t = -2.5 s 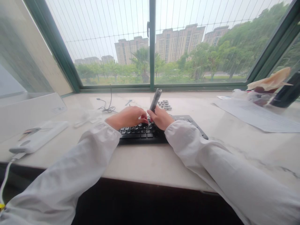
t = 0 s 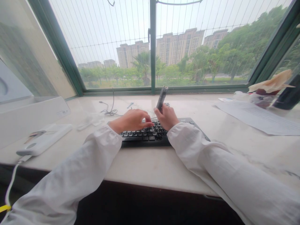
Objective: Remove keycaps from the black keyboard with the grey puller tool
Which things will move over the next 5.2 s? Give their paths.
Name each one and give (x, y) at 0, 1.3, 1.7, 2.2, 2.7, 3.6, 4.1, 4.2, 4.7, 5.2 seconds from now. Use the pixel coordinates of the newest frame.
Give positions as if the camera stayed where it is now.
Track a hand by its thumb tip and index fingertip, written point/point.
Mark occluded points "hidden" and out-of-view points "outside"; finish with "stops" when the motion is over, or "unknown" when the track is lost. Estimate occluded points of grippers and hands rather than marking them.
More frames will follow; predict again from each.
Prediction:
grey keycap puller tool: (161, 101) (157, 105) (157, 105) (156, 105) stops
left hand: (153, 125)/(150, 125) (150, 125)/(148, 121) (150, 125)/(147, 123) (149, 125)/(147, 124) (150, 128)/(148, 124) (148, 125)/(147, 124) stops
right hand: (155, 108)/(155, 111) (150, 112)/(153, 118) (150, 112)/(153, 117) (150, 113)/(152, 118) (150, 112)/(152, 118) (150, 113)/(152, 118) (150, 113)/(153, 118) (150, 113)/(153, 118) (150, 114)/(152, 117) (150, 114)/(150, 116)

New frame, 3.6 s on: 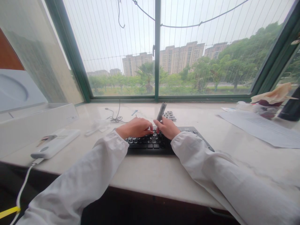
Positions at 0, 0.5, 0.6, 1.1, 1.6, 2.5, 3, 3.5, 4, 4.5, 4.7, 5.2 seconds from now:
grey keycap puller tool: (160, 115) (160, 115) (161, 114) (161, 115) (159, 115) (158, 114) (157, 115) (156, 115) (155, 115) (155, 116) (154, 115) (153, 117)
right hand: (155, 121)/(156, 126) (155, 121)/(157, 126) (155, 121)/(157, 126) (155, 122)/(156, 125) (154, 122)/(154, 124) (153, 121)/(153, 123) (152, 123)/(152, 124) (151, 123)/(151, 124) (150, 123)/(151, 123) (149, 122)/(151, 122) (149, 122)/(151, 123) (147, 124)/(150, 124)

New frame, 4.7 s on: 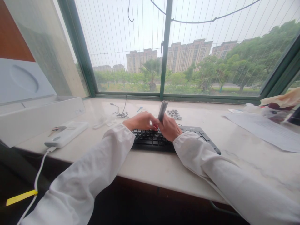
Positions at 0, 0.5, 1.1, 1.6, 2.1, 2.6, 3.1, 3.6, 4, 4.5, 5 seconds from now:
left hand: (156, 130)/(159, 128) (155, 130)/(154, 127) (155, 130)/(152, 127) (156, 129)/(152, 128) (156, 129)/(152, 128) (155, 130)/(152, 127) (156, 130)/(155, 128) (155, 130)/(159, 128) (157, 130)/(154, 129) stops

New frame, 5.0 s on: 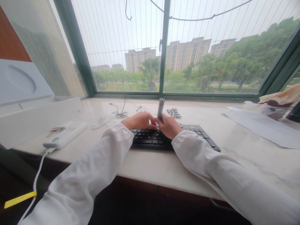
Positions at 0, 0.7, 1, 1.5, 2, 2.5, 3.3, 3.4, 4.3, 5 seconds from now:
grey keycap puller tool: (160, 111) (158, 113) (156, 113) (157, 113) (157, 113) (158, 113) (170, 103) (169, 105) (168, 107) (164, 110)
right hand: (156, 119)/(157, 120) (154, 119)/(157, 121) (154, 121)/(156, 121) (154, 121)/(156, 121) (154, 121)/(156, 121) (154, 120)/(157, 121) (165, 110)/(166, 112) (164, 110)/(166, 112) (162, 112)/(162, 117) (159, 118)/(159, 124)

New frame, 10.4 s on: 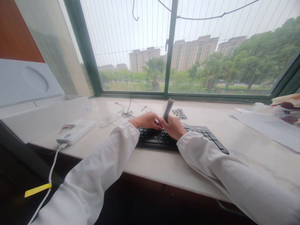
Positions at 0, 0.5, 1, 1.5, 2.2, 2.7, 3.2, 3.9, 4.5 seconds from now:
grey keycap puller tool: (167, 111) (165, 112) (165, 114) (165, 113) (165, 114) (165, 114) (170, 112) (173, 111) (174, 111)
left hand: (160, 129)/(163, 128) (159, 129)/(159, 127) (160, 129)/(158, 128) (160, 129)/(158, 127) (160, 129)/(158, 128) (160, 129)/(158, 128) (163, 128)/(164, 127) (162, 124)/(158, 125) (163, 129)/(160, 126)

